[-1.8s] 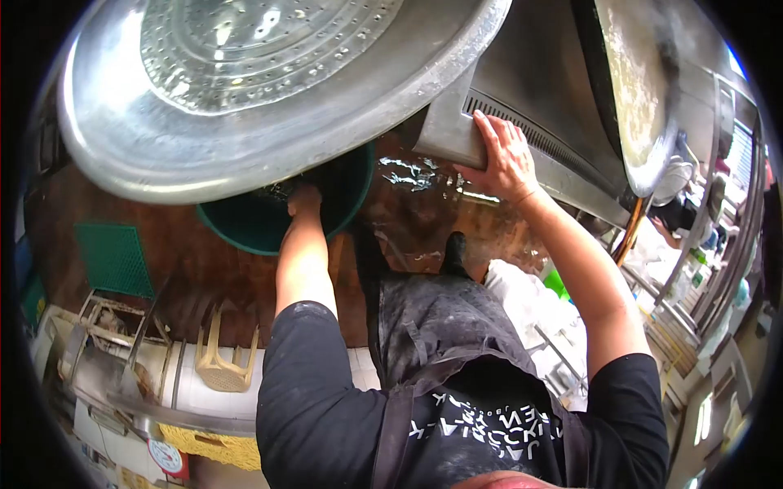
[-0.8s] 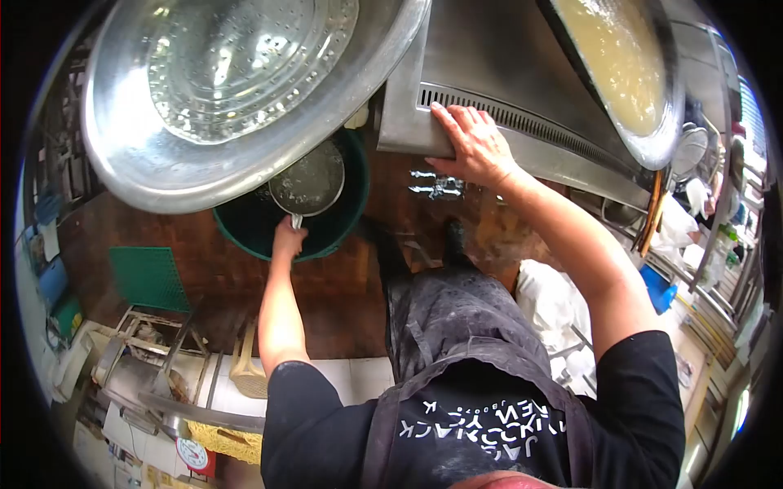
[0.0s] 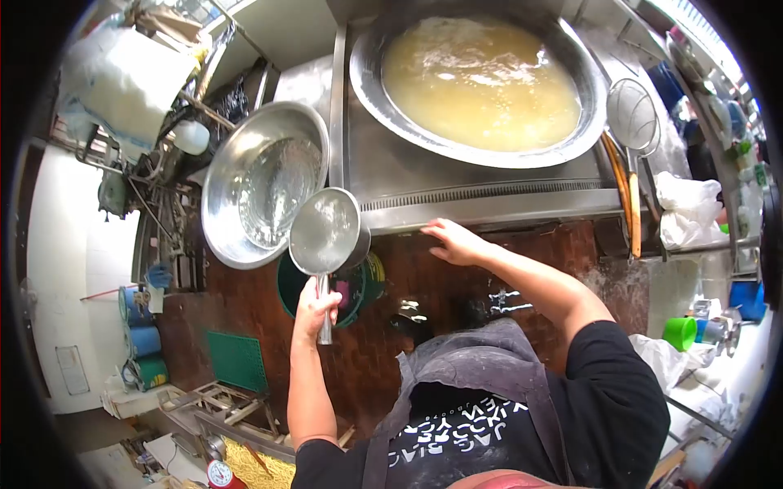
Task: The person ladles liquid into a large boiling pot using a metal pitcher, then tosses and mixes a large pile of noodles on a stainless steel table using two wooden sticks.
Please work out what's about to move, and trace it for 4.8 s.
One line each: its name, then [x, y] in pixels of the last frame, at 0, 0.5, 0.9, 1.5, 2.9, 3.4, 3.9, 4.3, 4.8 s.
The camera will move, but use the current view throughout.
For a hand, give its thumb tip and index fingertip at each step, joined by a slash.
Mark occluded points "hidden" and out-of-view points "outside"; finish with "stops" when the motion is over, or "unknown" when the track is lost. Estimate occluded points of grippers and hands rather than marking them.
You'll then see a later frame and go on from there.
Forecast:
metal pitcher with long handle: [328, 232] [384, 87] [409, 3] [334, 141] hidden hidden [317, 281] [324, 269] [358, 209]
left hand: [340, 295]/[332, 282] [372, 141]/[363, 135] [418, 54]/[411, 45] [350, 204]/[336, 190] [350, 285]/[345, 282] [342, 293]/[338, 285] [326, 316]/[323, 315] [335, 318]/[328, 315] [357, 262]/[349, 251]
right hand: [434, 252]/[424, 232] [541, 280]/[542, 263] [550, 278]/[551, 263] [434, 256]/[428, 238] [364, 239]/[348, 209] [358, 237]/[347, 210] [355, 237]/[345, 210] [358, 233]/[352, 211] [383, 217]/[388, 209]

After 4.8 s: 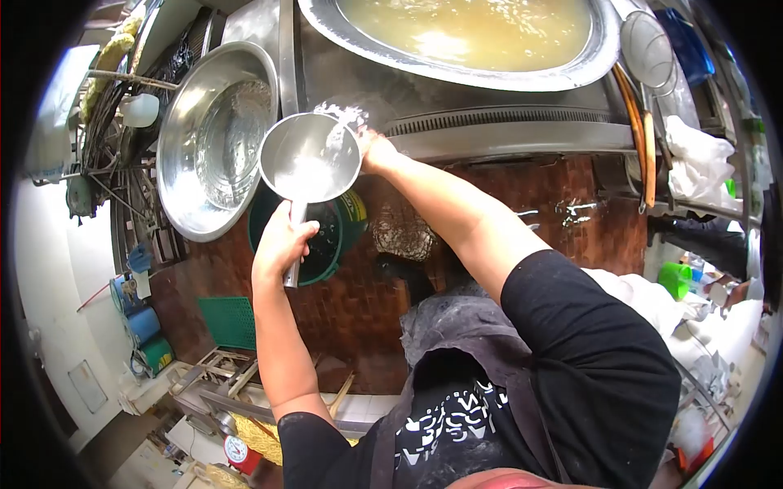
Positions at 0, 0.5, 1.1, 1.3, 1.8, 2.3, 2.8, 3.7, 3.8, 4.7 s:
metal pitcher with long handle: [310, 158] [341, 116] [267, 89] [203, 113] [239, 285] hidden hidden [278, 235] [270, 238] outside
left hand: [316, 226]/[305, 213] [342, 171]/[329, 169] [283, 144]/[274, 138] [233, 182]/[224, 173] [269, 300]/[270, 308] [322, 235]/[318, 233] [329, 223]/[326, 220] [295, 277]/[294, 267] [295, 282]/[292, 275] [291, 49]/[283, 52]
right hand: [349, 158]/[354, 147] [455, 132]/[463, 121] [360, 152]/[373, 136] [342, 153]/[358, 141] [348, 151]/[363, 143] [349, 150]/[357, 143] [343, 153]/[353, 143] [343, 154]/[355, 147] [341, 153]/[354, 145] [561, 209]/[565, 194]

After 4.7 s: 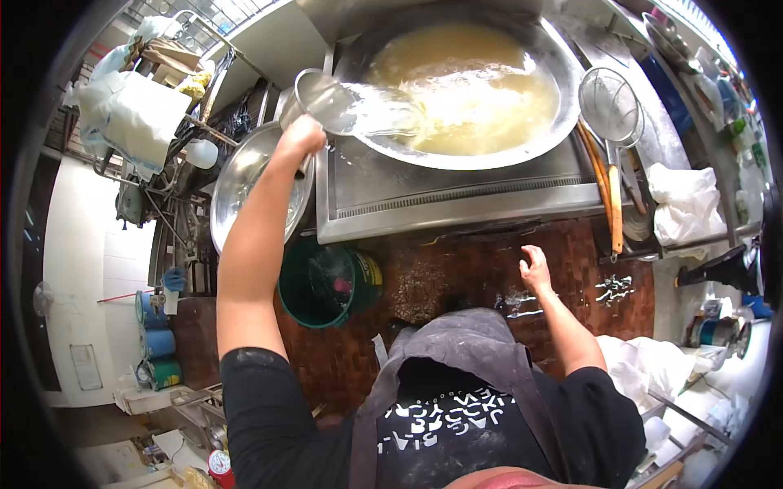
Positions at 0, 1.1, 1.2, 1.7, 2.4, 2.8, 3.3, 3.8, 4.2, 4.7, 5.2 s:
metal pitcher with long handle: [319, 103] [326, 194] [321, 201] [308, 232] hidden hidden hidden hidden hidden hidden hidden
yellowish wooden stick: hidden [301, 462] [301, 462] [301, 462] [301, 462] [300, 469] outside outside outside [282, 480] [278, 478]
reddish-brown wooden stick: hidden [253, 448] [253, 448] [253, 448] [253, 448] [255, 451] [259, 458] [213, 469] [215, 474] [254, 472] [249, 467]
left hand: [318, 144]/[314, 145] [357, 215]/[351, 213] [351, 220]/[343, 217] [305, 394]/[281, 387] [306, 469]/[311, 473] [291, 462]/[301, 463] outside outside outside [268, 473]/[277, 476] [264, 472]/[274, 477]
right hand: [523, 262]/[524, 249] [505, 268]/[502, 259] [498, 268]/[494, 259] [350, 308]/[349, 305] [242, 417]/[240, 418] [242, 438]/[240, 440] [250, 447]/[250, 444] [184, 449]/[188, 453] [188, 456]/[192, 460] [245, 468]/[248, 469] [236, 457]/[239, 460]

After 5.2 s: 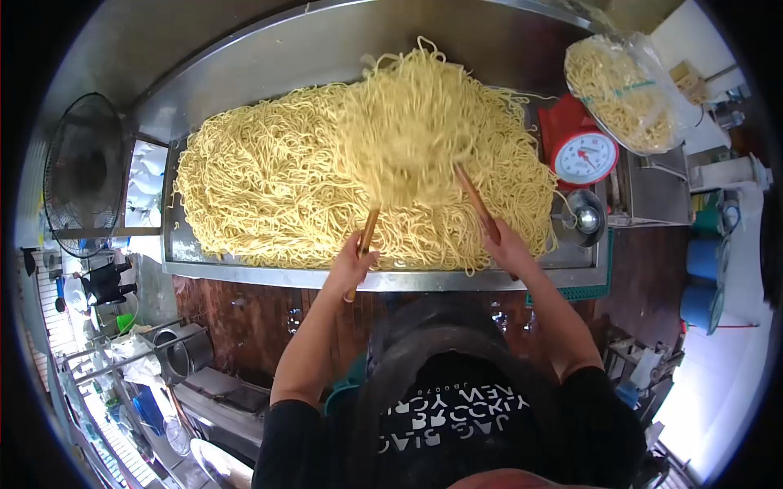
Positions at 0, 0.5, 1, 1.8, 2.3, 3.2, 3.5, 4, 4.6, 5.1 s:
yellowish wooden stick: [372, 221] [320, 241] [382, 195] [319, 261] [390, 214] [403, 199] [418, 208] [361, 251] [452, 220] [370, 247]
reddish-brown wooden stick: [475, 200] [500, 201] [474, 175] [581, 248] [488, 184] [483, 183] [484, 220] [555, 275] [492, 222] [531, 256]
large pile of yellow noodles: [367, 171] [355, 172] [361, 175] [364, 169] [367, 168] [366, 178] [366, 177] [381, 179] [366, 178] [365, 174]
left hand: [378, 252]/[368, 233] [313, 287]/[308, 267] [392, 212]/[386, 191] [301, 321]/[298, 300] [401, 229]/[395, 208] [407, 226]/[401, 203] [423, 242]/[414, 225] [311, 327]/[312, 300] [458, 248]/[451, 227] [348, 298]/[346, 272]
right hand: [486, 241]/[489, 224] [540, 259]/[539, 239] [473, 204]/[477, 193] [607, 325]/[609, 301] [490, 227]/[496, 214] [486, 217]/[489, 207] [479, 248]/[482, 239] [571, 340]/[574, 326] [484, 255]/[489, 249] [543, 320]/[544, 301]

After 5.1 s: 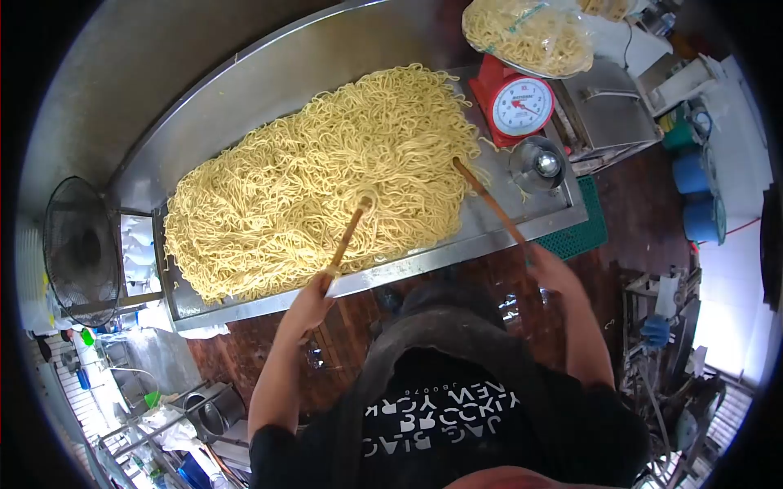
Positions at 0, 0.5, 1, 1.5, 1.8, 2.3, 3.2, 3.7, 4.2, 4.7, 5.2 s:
yellowish wooden stick: [343, 247] [393, 212] [300, 270] [351, 248] [331, 175] [360, 246] [239, 267] [270, 224] [235, 258] [225, 237] [224, 228]
reddish-brown wooden stick: [495, 210] [444, 205] [499, 232] [436, 215] [423, 146] [445, 217] [384, 185] [329, 180] [387, 173] [279, 202] [258, 205]
large pile of yellow noodles: [323, 186] [317, 194] [317, 189] [314, 192] [304, 209] [307, 195] [256, 224] [287, 190] [252, 201] [251, 211] [229, 216]
left hand: [333, 297]/[327, 274] [402, 233]/[392, 215] [273, 348]/[274, 331] [363, 283]/[357, 272] [350, 207]/[340, 192] [363, 282]/[355, 260] [234, 317]/[230, 298] [279, 240]/[271, 227] [223, 296]/[222, 277] [230, 263]/[228, 252] [228, 246]/[230, 229]
right hand: [528, 266]/[523, 249] [446, 241]/[449, 233] [552, 295]/[550, 282] [452, 260]/[456, 253] [423, 198]/[428, 187] [455, 262]/[455, 252] [456, 234]/[454, 211] [333, 196]/[336, 186] [425, 213]/[423, 193] [282, 220]/[289, 210] [257, 229]/[264, 215]

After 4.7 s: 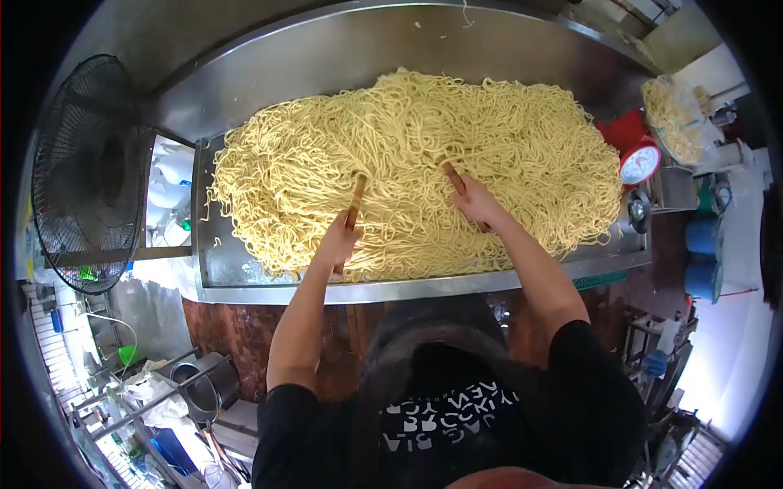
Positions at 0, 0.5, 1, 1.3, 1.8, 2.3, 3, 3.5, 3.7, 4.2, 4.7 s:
yellowish wooden stick: [356, 199] [380, 188] [307, 241] [353, 198] [327, 200] [407, 195] [294, 260] [393, 237] [406, 242] [320, 302] [389, 284]
reddish-brown wooden stick: [454, 178] [465, 179] [512, 214] [444, 182] [513, 169] [493, 179] [559, 244] [468, 239] [472, 250] [571, 264] [507, 267]
large pile of yellow noodles: [412, 177] [403, 176] [388, 175] [395, 175] [413, 173] [437, 173] [416, 185] [422, 189] [428, 186] [455, 205] [445, 191]
left hand: [359, 235]/[353, 219] [389, 215]/[384, 192] [286, 308]/[284, 278] [361, 217]/[354, 192] [328, 238]/[319, 207] [421, 213]/[408, 195] [269, 314]/[268, 283] [395, 272]/[386, 248] [415, 266]/[405, 247] [293, 385]/[289, 357] [396, 323]/[384, 301]
right hand: [458, 201]/[461, 192] [460, 206]/[466, 192] [550, 263]/[540, 242] [446, 204]/[452, 197] [532, 228]/[535, 207] [496, 200]/[498, 190] [591, 304]/[595, 292] [465, 253]/[470, 241] [470, 263]/[474, 253] [606, 322]/[606, 309] [509, 290]/[511, 278]

